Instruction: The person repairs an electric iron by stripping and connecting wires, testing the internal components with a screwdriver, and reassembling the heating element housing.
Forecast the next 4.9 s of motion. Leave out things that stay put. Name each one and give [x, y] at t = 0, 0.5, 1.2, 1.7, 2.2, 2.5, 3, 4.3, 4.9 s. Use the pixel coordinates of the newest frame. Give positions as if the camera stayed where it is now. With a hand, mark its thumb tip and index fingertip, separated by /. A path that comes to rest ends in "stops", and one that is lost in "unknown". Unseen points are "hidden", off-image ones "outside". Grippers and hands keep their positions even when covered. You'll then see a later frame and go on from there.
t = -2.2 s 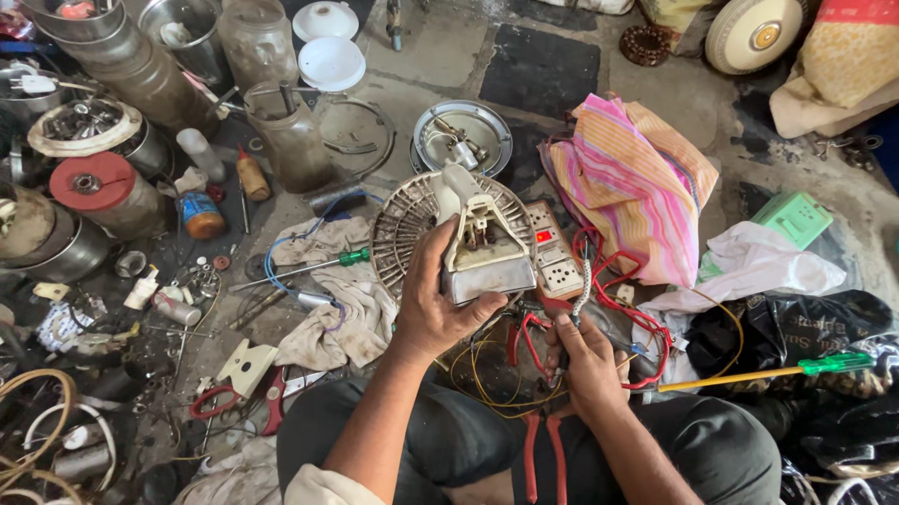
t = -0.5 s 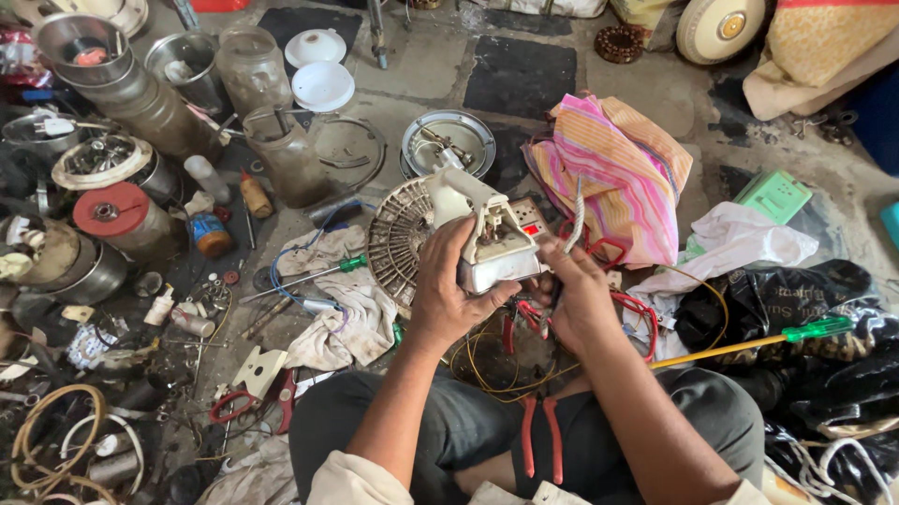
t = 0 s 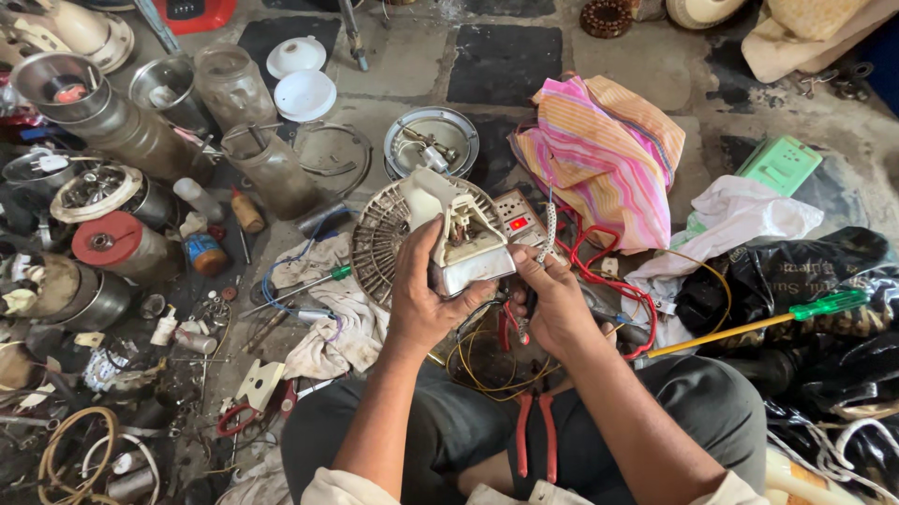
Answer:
cream and metal electric iron: [461, 236] [450, 233] [417, 248] [420, 248] [421, 253] [422, 253] [421, 252] [421, 250] [428, 253]
short braided power cord piece: [542, 258] [511, 187] hidden hidden hidden hidden hidden hidden hidden
small yellow tester screwdriver: hidden hidden [412, 354] [542, 292] [508, 259] [483, 257] [442, 213] [434, 217] [490, 285]
left hand: [494, 287]/[438, 219] [476, 281]/[425, 209] [436, 298]/[398, 226] [437, 302]/[403, 226] [440, 302]/[403, 227] [441, 302]/[402, 226] [445, 309]/[406, 229] stops
right hand: [523, 255]/[515, 255] [566, 277]/[571, 258] [426, 371]/[431, 366] [557, 285]/[549, 290] [526, 258]/[534, 245] [484, 256]/[498, 243] [434, 217]/[444, 194] [434, 208]/[437, 187] [514, 297]/[524, 277]

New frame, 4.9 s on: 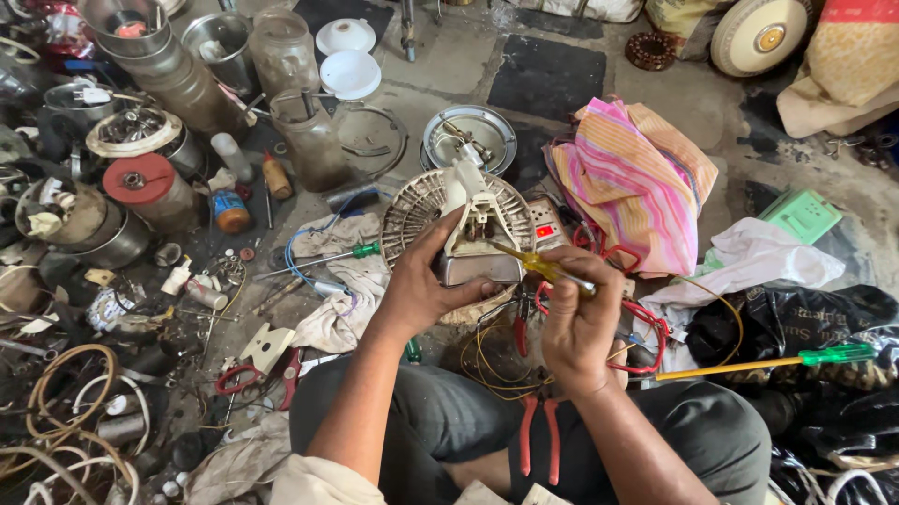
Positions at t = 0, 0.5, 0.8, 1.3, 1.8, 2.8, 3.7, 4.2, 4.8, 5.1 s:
cream and metal electric iron: [479, 230] [479, 231] [487, 225] [499, 224] stops
small yellow tester screwdriver: [541, 267] [523, 272] [527, 266] [552, 259] [547, 261] [557, 264] [552, 264] [536, 261] [555, 265] [560, 270]
left hand: [489, 286]/[463, 207] [489, 285]/[465, 205] [510, 282]/[479, 202] [512, 280]/[485, 202] [514, 282]/[485, 203] [520, 283]/[494, 204] stops
right hand: [564, 281]/[575, 264] [524, 287]/[540, 280] [529, 290]/[540, 284] [563, 274]/[578, 264] [558, 280]/[570, 273] [563, 291]/[572, 285] [565, 289]/[571, 283] [542, 301]/[538, 295] [571, 286]/[572, 273] [578, 292]/[583, 277]

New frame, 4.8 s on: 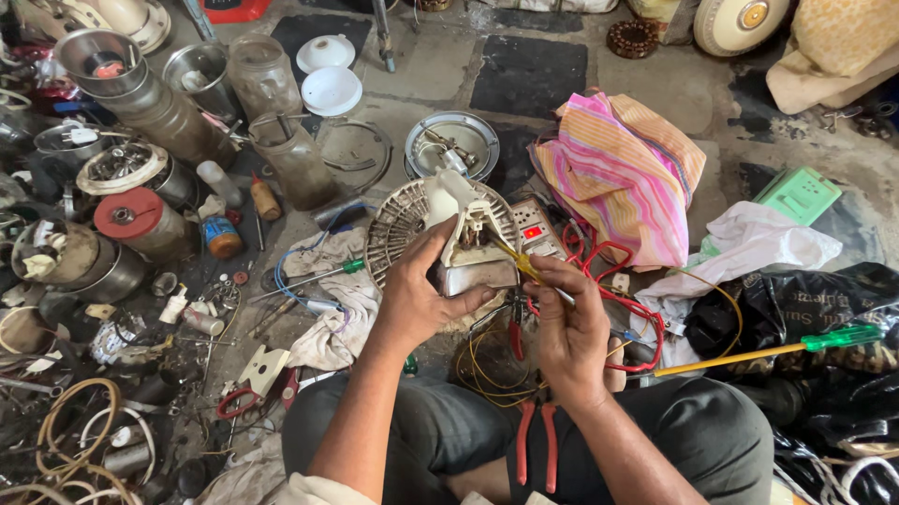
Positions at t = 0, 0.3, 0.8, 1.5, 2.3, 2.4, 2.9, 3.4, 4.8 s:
small yellow tester screwdriver: [528, 268] [534, 273] [538, 268] [533, 280] [491, 233] [500, 229] [490, 235] hidden hidden
right hand: [546, 288]/[545, 275] [553, 294]/[556, 277] [570, 281]/[565, 267] [546, 299]/[546, 282] [495, 248]/[493, 229] [499, 246]/[505, 226] [494, 254]/[499, 226] [533, 263]/[501, 237] [530, 242]/[532, 220]

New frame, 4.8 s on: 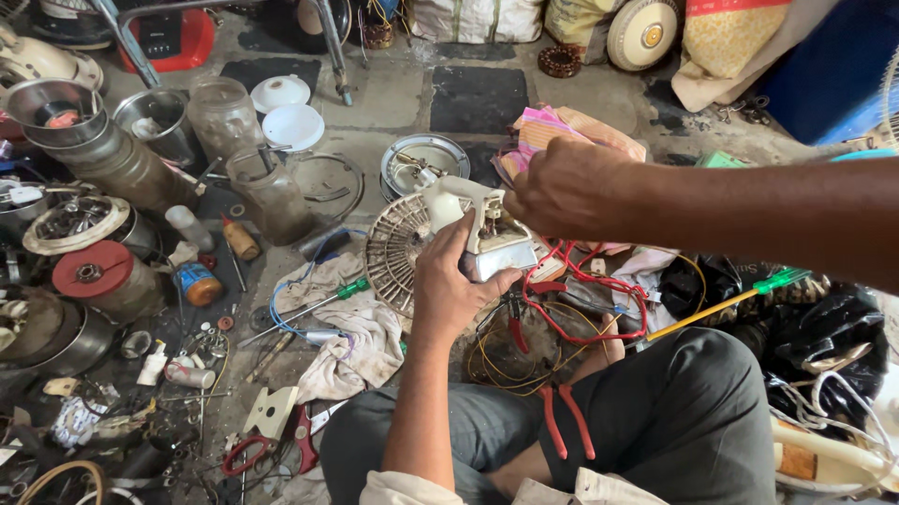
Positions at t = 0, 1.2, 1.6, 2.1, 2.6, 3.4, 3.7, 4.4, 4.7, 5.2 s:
small yellow tester screwdriver: hidden hidden hidden [527, 214] hidden hidden hidden [573, 252] [549, 254] [513, 258]
right hand: [548, 217]/[545, 199] [522, 220]/[541, 220] [525, 232]/[546, 235] [538, 231]/[551, 230] [550, 237]/[536, 220] [535, 227]/[538, 222] [530, 232]/[531, 219] [559, 252]/[556, 232] [537, 252]/[513, 232] [530, 253]/[516, 233]

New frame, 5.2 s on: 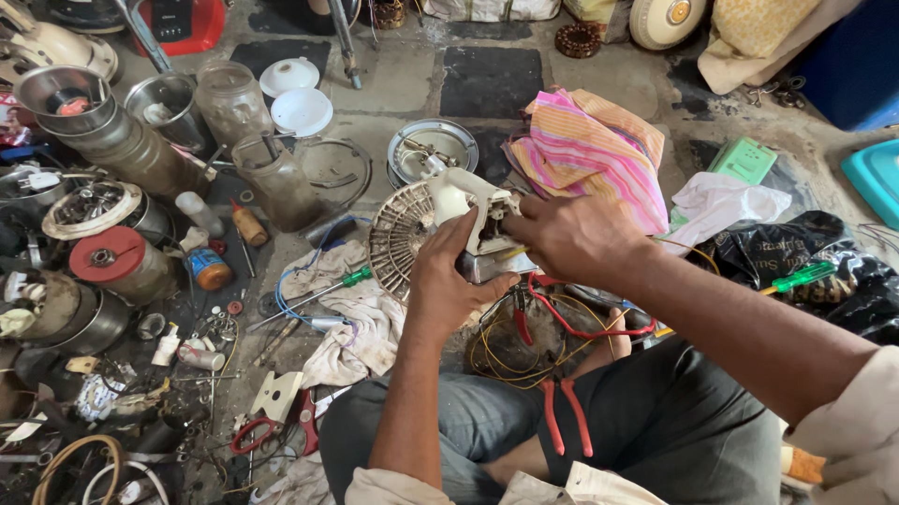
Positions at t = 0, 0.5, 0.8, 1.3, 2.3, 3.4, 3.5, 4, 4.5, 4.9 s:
small yellow tester screwdriver: [513, 252] [524, 258] [598, 253] hidden hidden hidden hidden [569, 291] [579, 285] [554, 301]
left hand: [515, 280]/[477, 209] [514, 283]/[479, 210] [516, 282]/[481, 211] [514, 281]/[481, 213] [509, 285]/[477, 213] [513, 285]/[476, 215] [512, 285]/[475, 215] [513, 275]/[476, 210] [500, 266]/[464, 200] [500, 266]/[462, 200]
right hand: [531, 247]/[516, 227] [539, 264]/[526, 228] [575, 262]/[575, 249] [537, 280]/[516, 232] [533, 278]/[519, 232] [542, 263]/[514, 236] [544, 264]/[517, 240] [551, 264]/[548, 274] [560, 255]/[560, 263] [547, 256]/[533, 264]

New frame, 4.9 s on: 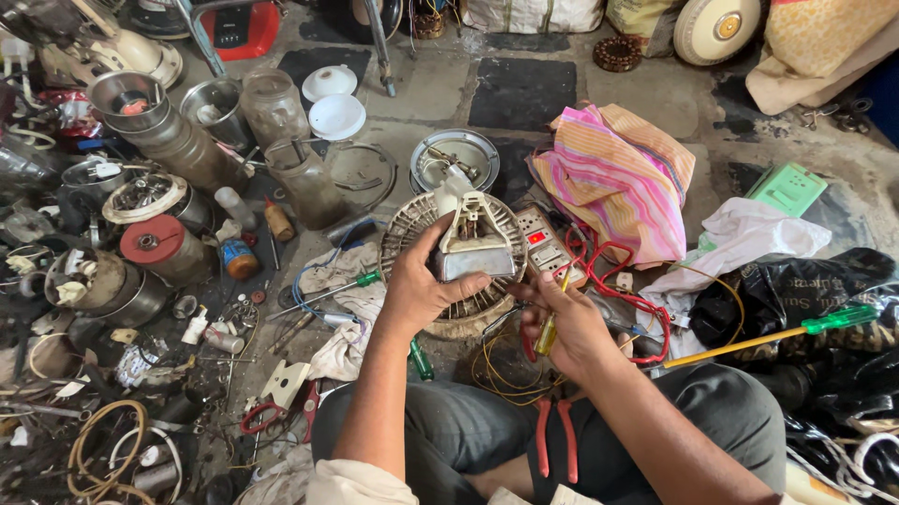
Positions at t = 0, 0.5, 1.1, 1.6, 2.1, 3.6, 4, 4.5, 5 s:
cream and metal electric iron: [472, 233] [460, 284] [447, 240] [438, 226] stops
small yellow tester screwdriver: [552, 320] [532, 344] [524, 289] [533, 312] [549, 326] [556, 330] [558, 325] [538, 337] [534, 339]
small metal screw with washers: hidden hidden hidden hidden [508, 291] [513, 309] [508, 307] [493, 326] [488, 326]
left hand: [489, 281]/[460, 213] [475, 356]/[446, 287] [462, 298]/[435, 246] [465, 293]/[463, 269] [502, 298]/[496, 292] [509, 317]/[503, 306] [506, 314]/[498, 311] [481, 321]/[477, 317] [482, 328]/[476, 326]
right hand: [548, 273]/[534, 281] [521, 307]/[520, 312] [507, 260]/[504, 265] [522, 273]/[521, 283] [534, 293]/[517, 287] [524, 302]/[514, 299] [518, 307]/[510, 299] [505, 316]/[499, 317] [496, 328]/[498, 321]

